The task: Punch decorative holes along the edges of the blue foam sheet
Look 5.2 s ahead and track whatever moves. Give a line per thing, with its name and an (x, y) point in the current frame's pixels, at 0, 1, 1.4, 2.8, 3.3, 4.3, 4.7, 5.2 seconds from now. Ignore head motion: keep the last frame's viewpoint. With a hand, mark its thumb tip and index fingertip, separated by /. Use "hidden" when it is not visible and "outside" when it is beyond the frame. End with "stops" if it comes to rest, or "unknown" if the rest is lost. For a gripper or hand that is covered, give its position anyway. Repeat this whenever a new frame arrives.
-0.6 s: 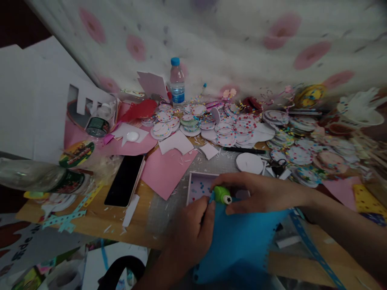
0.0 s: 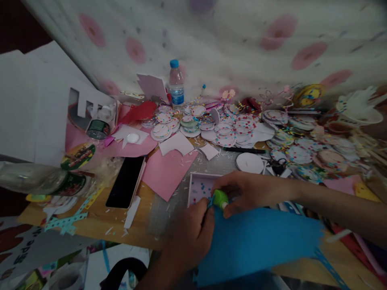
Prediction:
blue foam sheet: (257, 243) (258, 246) (256, 244) (239, 241) (242, 242) (251, 244) (250, 244) (237, 239)
small green hole punch: (220, 199) (220, 200) (218, 201) (226, 199) (222, 205) (219, 203) (218, 200) (221, 184)
left hand: (213, 207)/(212, 221) (214, 208)/(212, 223) (231, 220)/(214, 185) (210, 219)/(207, 237) (214, 221)/(214, 234) (229, 230)/(215, 192) (227, 218)/(218, 196) (212, 215)/(212, 220)
right hand: (225, 219)/(214, 206) (224, 214)/(217, 205) (222, 210)/(211, 203) (230, 215)/(220, 200) (226, 224)/(216, 211) (222, 218)/(221, 208) (222, 214)/(221, 207) (219, 194)/(217, 192)

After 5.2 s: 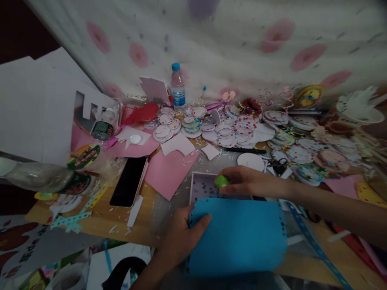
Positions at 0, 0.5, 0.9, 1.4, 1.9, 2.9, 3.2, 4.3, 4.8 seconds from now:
small green hole punch: (221, 182) (224, 201) (223, 203) (222, 204) (220, 200) (220, 186) (224, 202) (224, 189) (225, 201)
left hand: (213, 213)/(213, 217) (214, 214)/(219, 216) (213, 213)/(219, 209) (213, 214)/(219, 211) (221, 225)/(209, 198) (209, 214)/(207, 209) (210, 212)/(214, 208) (209, 213)/(214, 213) (214, 212)/(218, 212)
right hand: (220, 192)/(218, 190) (229, 215)/(220, 204) (230, 220)/(218, 207) (228, 223)/(218, 209) (222, 216)/(218, 206) (216, 197)/(217, 193) (228, 219)/(224, 205) (220, 200)/(227, 197) (227, 220)/(227, 202)

